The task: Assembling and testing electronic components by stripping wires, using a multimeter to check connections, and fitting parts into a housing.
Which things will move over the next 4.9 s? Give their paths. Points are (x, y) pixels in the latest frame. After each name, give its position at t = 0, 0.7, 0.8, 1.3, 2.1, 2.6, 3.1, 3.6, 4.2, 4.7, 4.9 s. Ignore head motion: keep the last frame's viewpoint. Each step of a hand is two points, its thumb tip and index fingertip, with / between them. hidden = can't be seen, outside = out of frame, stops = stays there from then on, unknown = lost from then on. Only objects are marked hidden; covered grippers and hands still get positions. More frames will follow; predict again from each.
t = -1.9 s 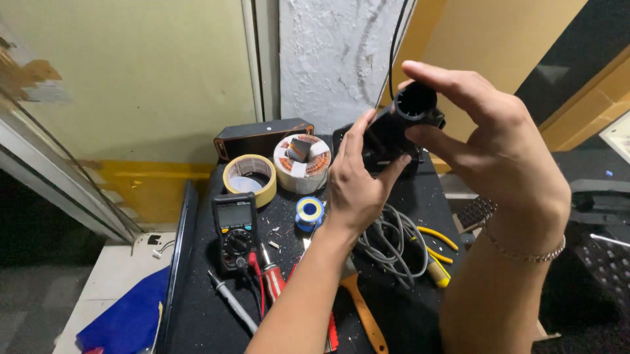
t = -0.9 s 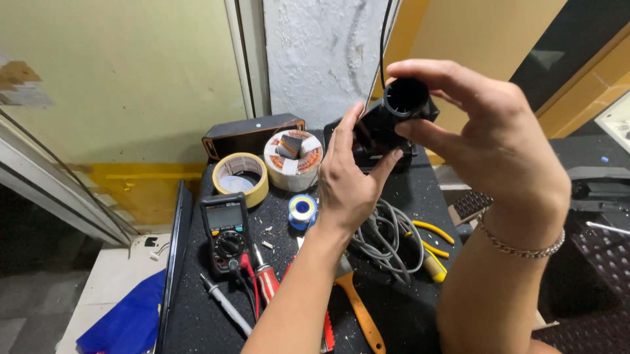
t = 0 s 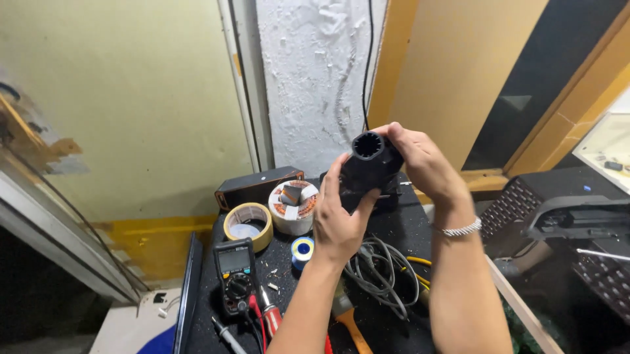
black plastic cover with tube socket: (368, 162) (364, 161) (364, 163) (357, 166) (364, 163) (363, 167) (370, 171) (359, 168) (362, 174) (365, 178) (362, 186)
black fan motor body with wired switch housing: (374, 189) (380, 189) (380, 190) (381, 192) (376, 192) (343, 184) (322, 180) (302, 181) (310, 180) (322, 176) (326, 179)
left hand: (377, 190)/(342, 152) (371, 189)/(341, 156) (374, 188)/(343, 155) (370, 194)/(349, 168) (361, 182)/(348, 159) (355, 186)/(343, 153) (369, 190)/(344, 157) (359, 192)/(337, 157) (374, 200)/(349, 160) (364, 197)/(342, 162) (365, 207)/(347, 171)
right hand: (390, 123)/(363, 140) (428, 121)/(374, 127) (426, 123)/(378, 126) (420, 122)/(374, 135) (417, 120)/(370, 138) (457, 111)/(431, 104) (243, 202)/(228, 212) (248, 220)/(256, 216) (248, 220)/(256, 215) (211, 201)/(232, 192) (400, 165)/(384, 174)

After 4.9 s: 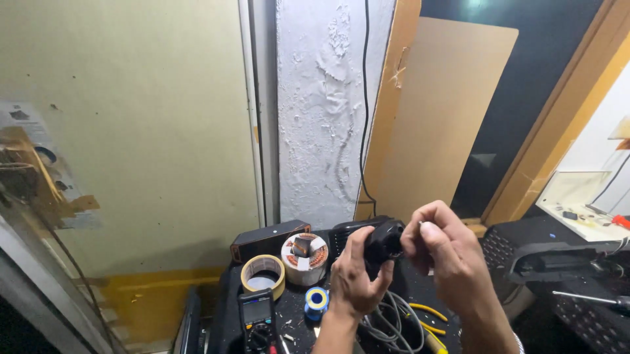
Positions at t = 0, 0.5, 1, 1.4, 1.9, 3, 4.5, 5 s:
black plastic cover with tube socket: (386, 242) (389, 250) (391, 259) (394, 269) stops
black fan motor body with wired switch housing: (354, 236) (372, 230) stops
yellow and black screwdriver: hidden hidden hidden (436, 328) (436, 328) (436, 328) (476, 277) (464, 272)
small metal screw: (420, 223) (413, 213) (413, 235) hidden hidden hidden hidden hidden
left hand: (390, 260)/(371, 229) (395, 266)/(379, 232) (404, 282)/(384, 235) (399, 285)/(388, 240) (403, 288)/(390, 242) (406, 285)/(390, 239) stops
right hand: (425, 228)/(413, 235) (416, 215)/(413, 210) (421, 240)/(417, 240) (424, 254)/(418, 253) (420, 261)/(419, 261) (446, 272)/(443, 266) (481, 301)/(483, 271) (468, 295)/(470, 270)

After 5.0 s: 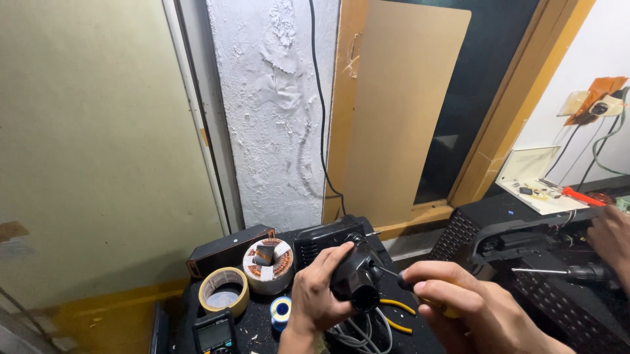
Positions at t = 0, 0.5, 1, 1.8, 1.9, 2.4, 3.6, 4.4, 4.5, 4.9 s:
yellow and black screwdriver: (418, 288) (415, 291) (416, 290) (411, 296) (411, 296) (408, 307) (374, 281) (397, 280) (394, 278) (410, 274)
right hand: (424, 311)/(424, 286) (424, 314)/(420, 291) (426, 318)/(420, 295) (422, 329)/(412, 310) (420, 327)/(412, 310) (415, 340)/(407, 319) (384, 308)/(398, 310) (412, 302)/(390, 286) (407, 303)/(405, 294) (425, 292)/(411, 280)

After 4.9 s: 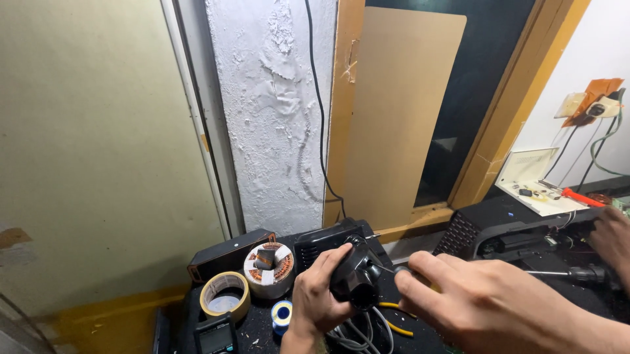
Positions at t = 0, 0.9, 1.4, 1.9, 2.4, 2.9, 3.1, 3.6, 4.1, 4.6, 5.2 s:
black plastic cover with tube socket: (355, 278) (356, 278) (356, 279) (359, 279) (358, 281) (358, 279) (361, 278) (367, 285) stops
yellow and black screwdriver: (408, 275) (385, 261) (384, 259) (395, 280) (390, 281) (401, 288) (398, 279) (423, 306) (418, 316) (416, 308) (416, 294)
left hand: (365, 291)/(350, 245) (364, 291)/(349, 244) (362, 295)/(352, 246) (366, 292)/(352, 246) (366, 293)/(352, 246) (365, 295)/(352, 247) (368, 293)/(354, 246) (377, 306)/(361, 245) (376, 308)/(366, 249) stops
right hand: (423, 293)/(409, 282) (421, 285)/(397, 282) (388, 309)/(388, 276) (415, 312)/(392, 291) (414, 311)/(394, 295) (405, 304)/(407, 308) (422, 311)/(394, 295) (424, 337)/(433, 306) (431, 348)/(423, 325) (428, 338)/(423, 314) (430, 316)/(424, 304)

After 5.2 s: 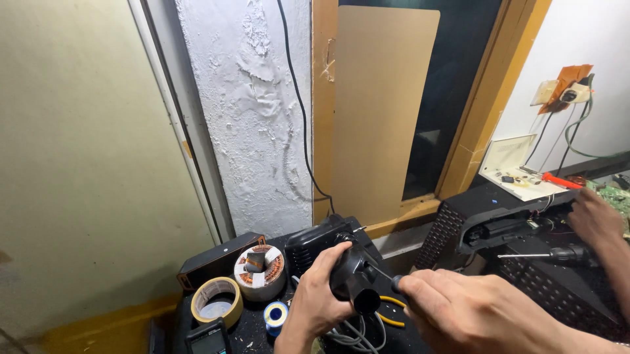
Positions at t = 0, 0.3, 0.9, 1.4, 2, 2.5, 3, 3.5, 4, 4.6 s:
black plastic cover with tube socket: (355, 280) (354, 281) (355, 281) (354, 281) (355, 281) (354, 281) (352, 275) (346, 269) (355, 281) (349, 287)
yellow and black screwdriver: (398, 283) (398, 284) (398, 282) (388, 283) (393, 271) (398, 274) (443, 235) (340, 217) (344, 225) (343, 225)
left hand: (361, 297)/(351, 244) (363, 296)/(351, 244) (361, 298)/(351, 244) (364, 297)/(350, 244) (367, 297)/(352, 244) (364, 297)/(351, 244) (363, 290)/(346, 241) (367, 271)/(340, 239) (371, 281)/(348, 247) (364, 282)/(345, 246)
right hand: (411, 303)/(405, 292) (407, 307)/(403, 287) (396, 305)/(427, 299) (406, 289)/(422, 305) (388, 295)/(410, 292) (406, 290)/(404, 284) (453, 257)/(456, 241) (361, 219)/(352, 213) (366, 226)/(357, 220) (365, 225)/(356, 221)

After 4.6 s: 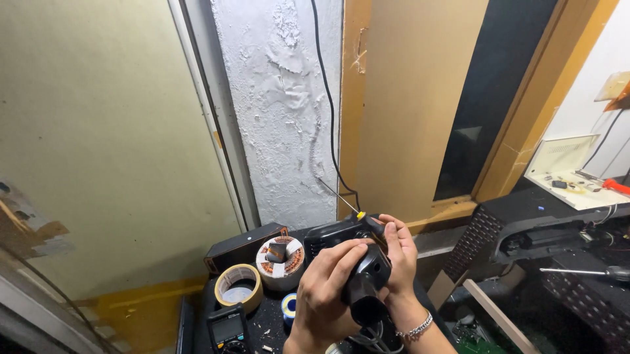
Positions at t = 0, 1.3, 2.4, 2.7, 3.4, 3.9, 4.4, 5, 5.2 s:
black plastic cover with tube socket: (367, 287) (340, 294) (318, 350) outside outside outside outside outside outside
black fan motor body with wired switch housing: (354, 239) (362, 254) (357, 263) (356, 264) (363, 330) stops
yellow and black screwdriver: (367, 222) (370, 223) (369, 224) (368, 225) (393, 312) outside outside outside outside
left hand: (384, 284)/(366, 245) (355, 306)/(358, 269) outside/(326, 318) outside/(323, 325) outside outside outside outside outside
right hand: (391, 224)/(381, 219) (389, 223)/(381, 219) (391, 224)/(382, 222) (390, 225)/(380, 223) (407, 322)/(410, 309) outside outside outside outside

